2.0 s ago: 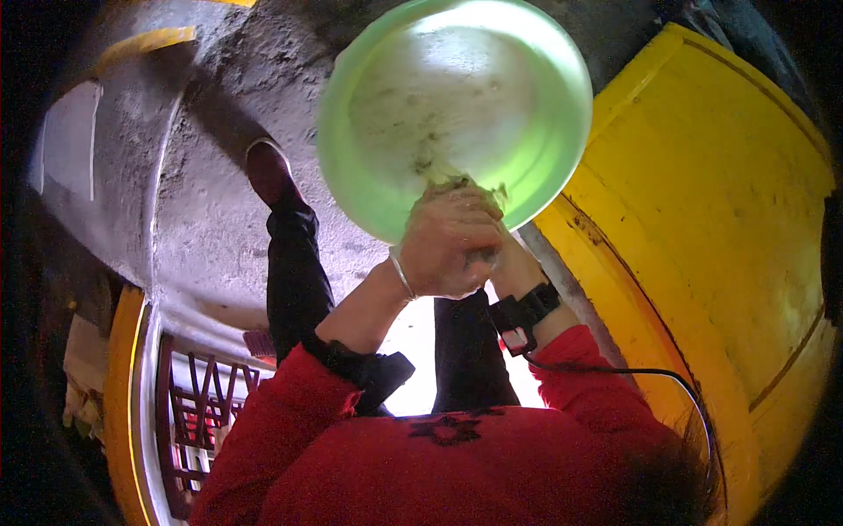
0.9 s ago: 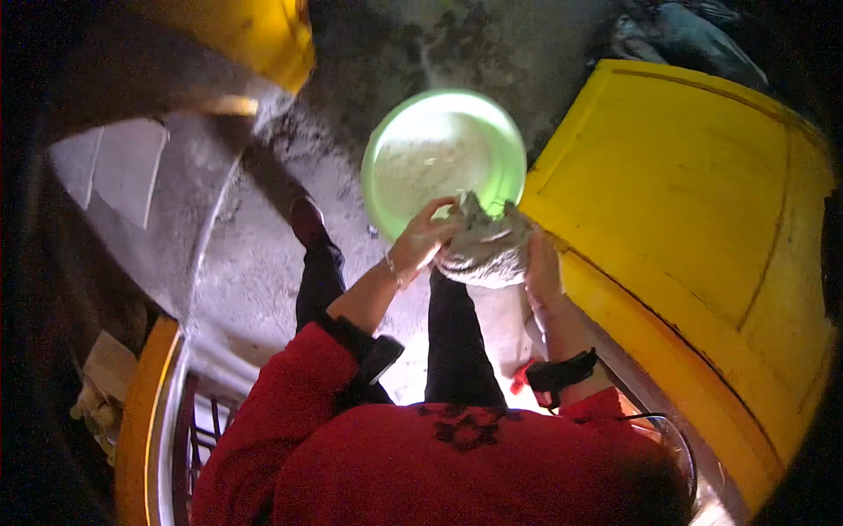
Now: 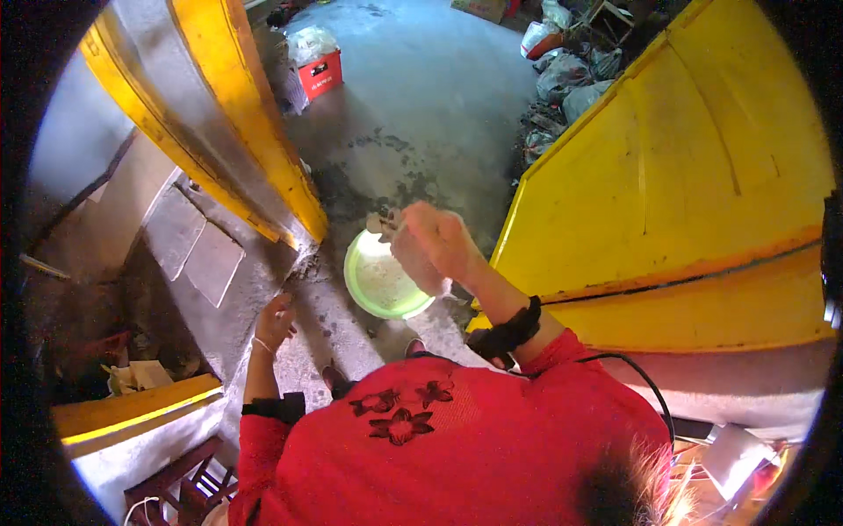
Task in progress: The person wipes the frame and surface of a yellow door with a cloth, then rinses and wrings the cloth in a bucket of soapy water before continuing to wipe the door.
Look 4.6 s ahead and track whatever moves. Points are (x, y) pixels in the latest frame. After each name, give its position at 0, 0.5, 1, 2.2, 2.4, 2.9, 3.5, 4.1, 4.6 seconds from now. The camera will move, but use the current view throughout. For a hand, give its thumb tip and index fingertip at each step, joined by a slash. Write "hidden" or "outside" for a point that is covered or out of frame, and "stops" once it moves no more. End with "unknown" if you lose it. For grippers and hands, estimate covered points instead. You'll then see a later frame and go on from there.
grey-beige cleaning cloth: (414, 250) (322, 282) (287, 306) (301, 324) (304, 320) (289, 306) (287, 271) (297, 284) (301, 264)
left hand: (295, 308)/(292, 295) (313, 289)/(309, 271) (234, 285)/(235, 282) (237, 288)/(234, 292) (248, 299)/(239, 285) (214, 291)/(215, 287) (330, 312)/(330, 298) (242, 267)/(229, 246) (250, 274)/(256, 253)
right hand: (410, 218)/(407, 219) (295, 240)/(309, 221) (308, 260)/(310, 242) (315, 273)/(331, 272) (298, 269)/(319, 272) (294, 297)/(294, 268) (270, 291)/(267, 263) (273, 300)/(266, 273) (286, 263)/(262, 247)

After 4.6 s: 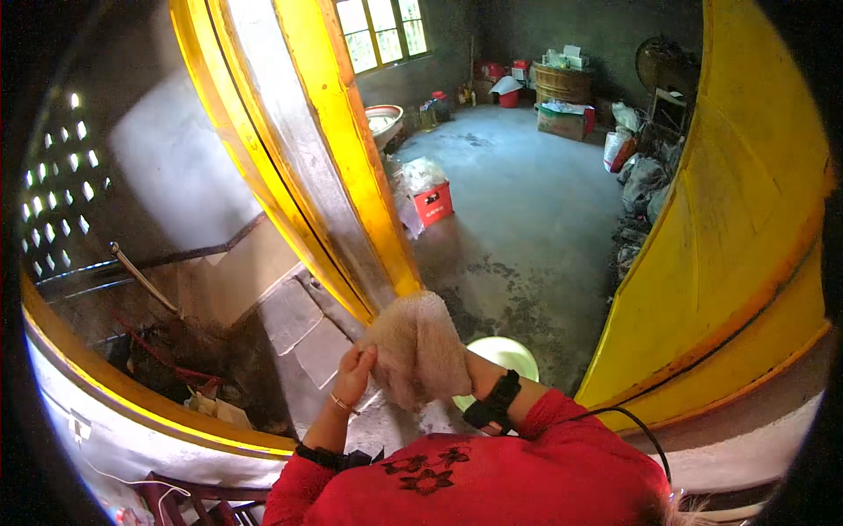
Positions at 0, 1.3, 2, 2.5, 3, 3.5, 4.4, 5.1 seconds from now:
grey-beige cleaning cloth: (416, 348) (319, 259) (213, 14) (225, 1) (249, 98) (221, 6) outside outside
left hand: (376, 347)/(382, 336) (279, 324)/(284, 322) (257, 338)/(260, 337) (239, 343)/(243, 343) (263, 321)/(269, 321) (254, 343)/(258, 342) (254, 333)/(258, 333) (237, 333)/(242, 331)
right hand: (406, 344)/(388, 331) (324, 265)/(339, 225) outside (222, 20)/outside (261, 118)/(240, 88) (213, 18)/outside (218, 10)/outside outside

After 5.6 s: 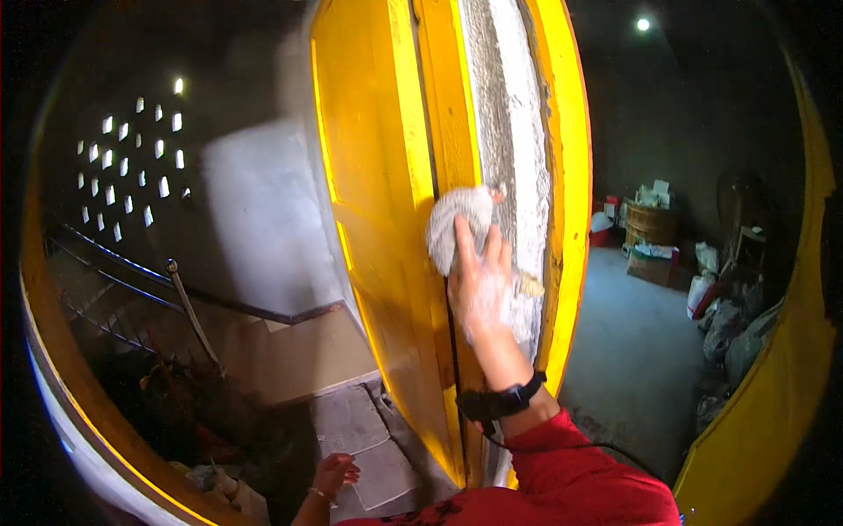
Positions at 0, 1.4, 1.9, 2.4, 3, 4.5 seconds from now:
grey-beige cleaning cloth: (466, 230) (472, 194) (473, 315) (472, 296) (470, 326) (472, 386)
left hand: (345, 457)/(350, 457) (448, 209)/(457, 184) (453, 341)/(466, 318) (465, 332)/(465, 290) (457, 352)/(459, 321) (460, 391)/(464, 374)
right hand: (468, 264)/(462, 215) (457, 227)/(472, 186) (466, 350)/(473, 317) (466, 331)/(474, 291) (469, 355)/(469, 324) (472, 410)/(483, 372)

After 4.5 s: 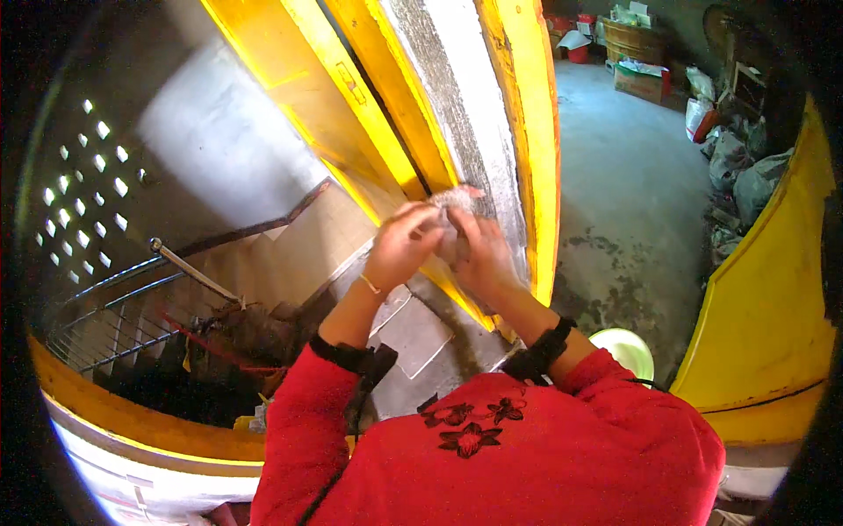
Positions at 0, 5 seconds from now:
grey-beige cleaning cloth: (450, 217) (493, 294)
right hand: (460, 246)/(458, 198) (484, 290)/(506, 281)

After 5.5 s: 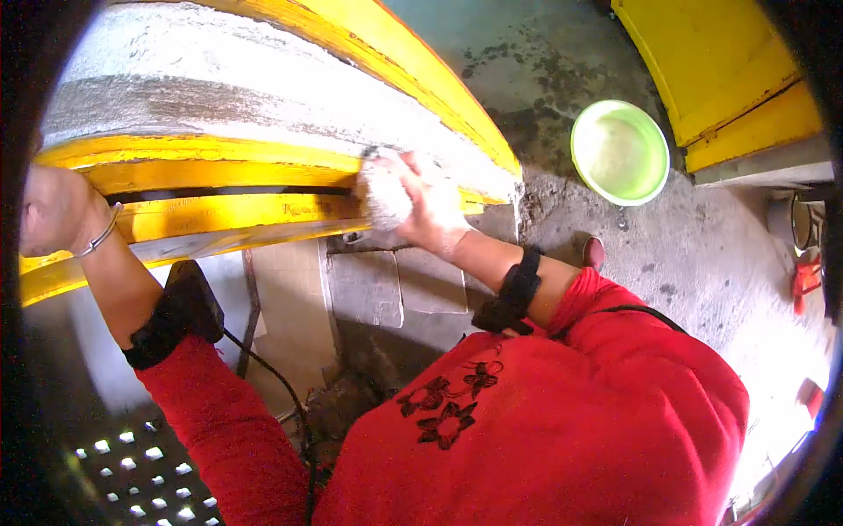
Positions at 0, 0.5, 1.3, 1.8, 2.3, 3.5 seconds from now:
grey-beige cleaning cloth: (385, 191) (297, 190) (289, 174) (379, 182) (388, 184) (248, 177)
right hand: (380, 197)/(379, 163) (300, 203)/(292, 148) (302, 193)/(288, 136) (377, 194)/(373, 149) (396, 196)/(379, 158) (264, 176)/(214, 126)

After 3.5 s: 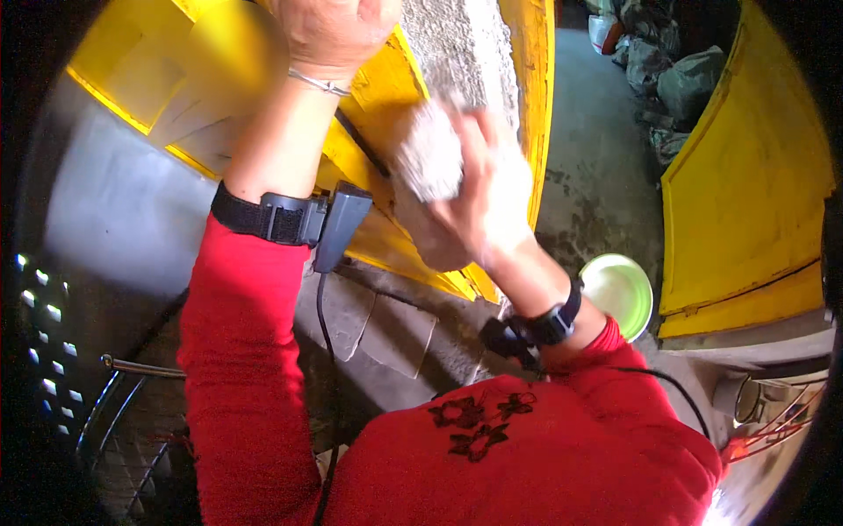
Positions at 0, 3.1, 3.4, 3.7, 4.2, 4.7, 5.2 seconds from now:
grey-beige cleaning cloth: (431, 164) (470, 269) (458, 266) (491, 283) (479, 275) (484, 275) (487, 279)
right hand: (436, 173)/(444, 111) (466, 273)/(479, 252) (466, 263)/(479, 239) (481, 286)/(491, 269) (472, 281)/(481, 253) (479, 272)/(485, 249) (480, 285)/(485, 255)

